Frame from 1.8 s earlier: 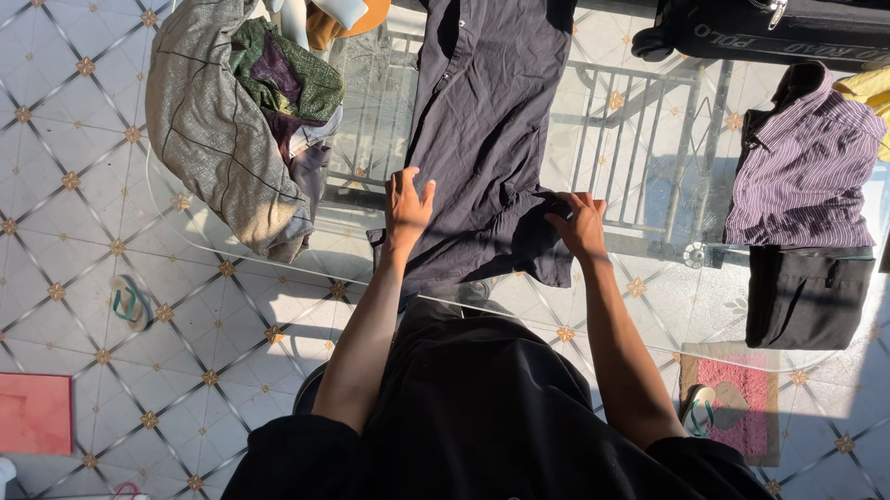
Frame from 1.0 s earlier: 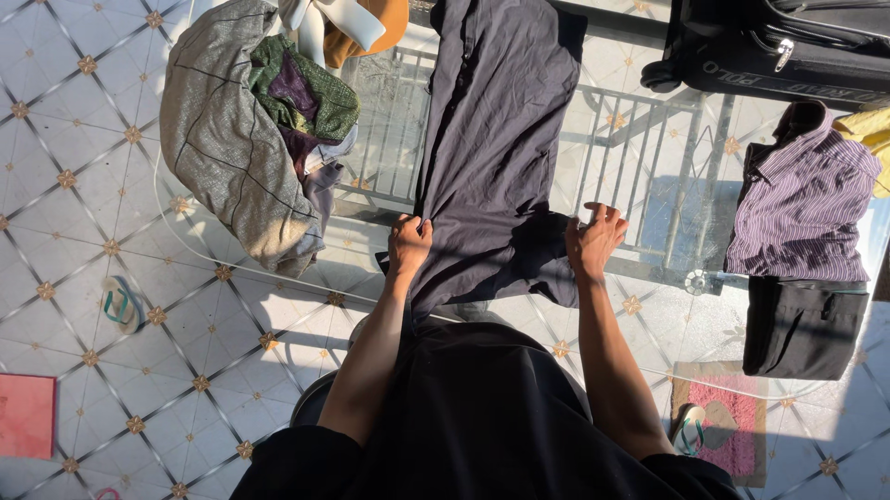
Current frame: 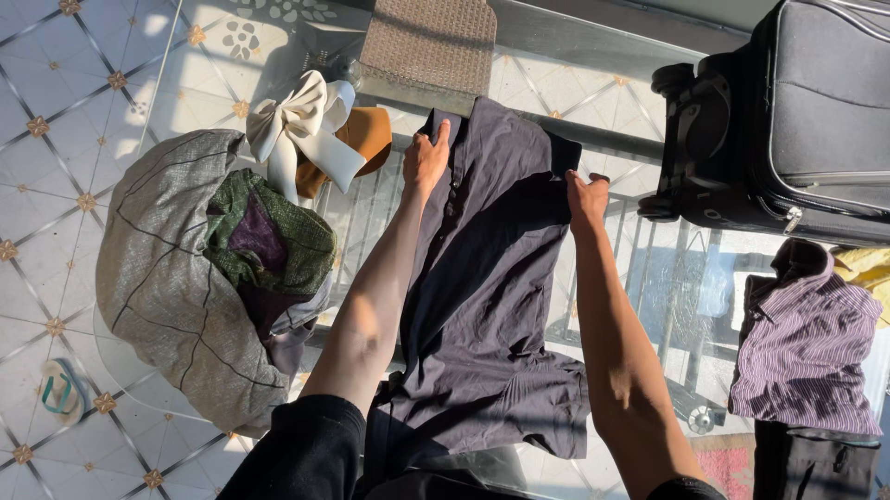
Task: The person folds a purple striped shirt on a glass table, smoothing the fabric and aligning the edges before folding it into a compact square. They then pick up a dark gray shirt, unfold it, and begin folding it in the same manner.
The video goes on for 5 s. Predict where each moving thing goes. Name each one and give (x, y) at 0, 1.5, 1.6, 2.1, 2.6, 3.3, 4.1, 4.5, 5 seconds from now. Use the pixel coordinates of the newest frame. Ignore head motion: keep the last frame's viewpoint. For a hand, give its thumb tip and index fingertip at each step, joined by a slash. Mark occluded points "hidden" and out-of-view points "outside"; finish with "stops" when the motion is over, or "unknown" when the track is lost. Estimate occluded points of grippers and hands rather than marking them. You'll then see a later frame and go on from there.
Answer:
dark gray button-up shirt: (487, 278) (479, 311) (480, 311) (473, 304) (478, 282) (479, 292) (472, 274) (477, 262) (474, 271)
left hand: (446, 122)/(424, 135) (432, 194)/(430, 177) (434, 200)/(428, 177) (425, 130)/(429, 124) (444, 115)/(443, 124) (445, 190)/(434, 176) (475, 105)/(458, 106) (463, 75)/(457, 72) (478, 125)/(466, 118)
right hand: (568, 172)/(585, 179) (521, 226)/(495, 204) (522, 227)/(501, 207) (534, 230)/(542, 220) (531, 139)/(572, 106) (615, 215)/(619, 210) (547, 120)/(555, 115) (603, 109)/(619, 103) (577, 174)/(588, 186)

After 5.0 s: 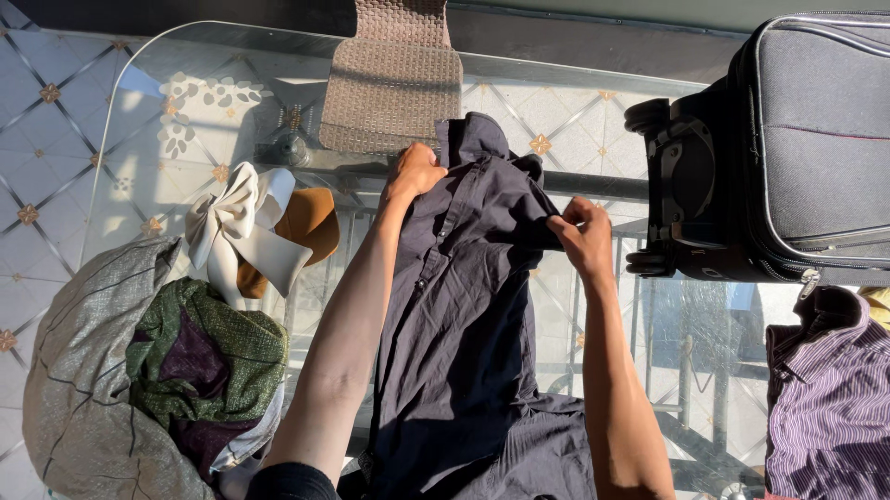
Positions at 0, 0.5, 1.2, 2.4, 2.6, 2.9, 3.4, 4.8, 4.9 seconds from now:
dark gray button-up shirt: (459, 331) (458, 324) (462, 315) (452, 313) (455, 316) (456, 313) (454, 285) (477, 298) (471, 302)
left hand: (445, 173)/(433, 164) (379, 120)/(370, 119) (410, 141)/(398, 138) (384, 120)/(373, 112) (389, 128)/(377, 123) (403, 123)/(384, 112) (383, 142)/(369, 129) (410, 347)/(384, 339) (407, 400)/(380, 394)
right hand: (555, 221)/(569, 231) (555, 170)/(557, 165) (551, 132)/(553, 111) (498, 121)/(516, 121) (518, 128)/(536, 133) (510, 151)/(522, 158) (526, 162)/(535, 164) (545, 340)/(553, 335) (541, 383)/(551, 378)

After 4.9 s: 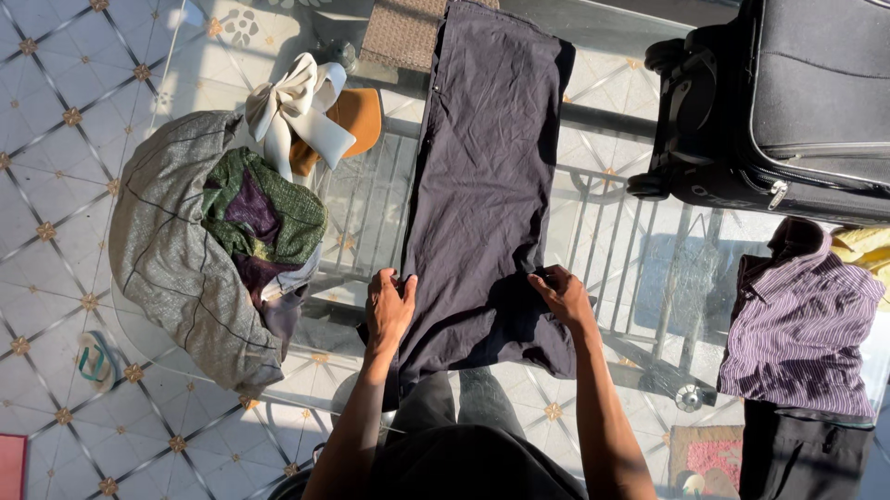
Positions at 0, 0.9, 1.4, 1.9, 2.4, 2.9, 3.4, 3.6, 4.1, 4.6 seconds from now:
dark gray button-up shirt: (481, 201) (464, 269) (430, 307) (437, 295) (431, 293) (426, 332) (424, 313) (429, 313) (434, 300) (429, 312)
left hand: (416, 277)/(393, 273) (384, 414)/(362, 408) (328, 460)/(318, 441) (340, 441)/(330, 426) (327, 409)/(317, 397) (326, 414)/(343, 413) (325, 435)/(341, 418) (323, 405)/(339, 402) (344, 356)/(357, 356) (338, 371)/(334, 366)
right hand: (532, 277)/(542, 279) (561, 384)/(571, 383) (567, 403)/(574, 401) (554, 420)/(566, 419) (398, 423)/(401, 405) (329, 429)/(336, 398) (362, 395)/(368, 375) (365, 398)/(368, 376) (374, 402)/(370, 377) (376, 398)/(374, 377)

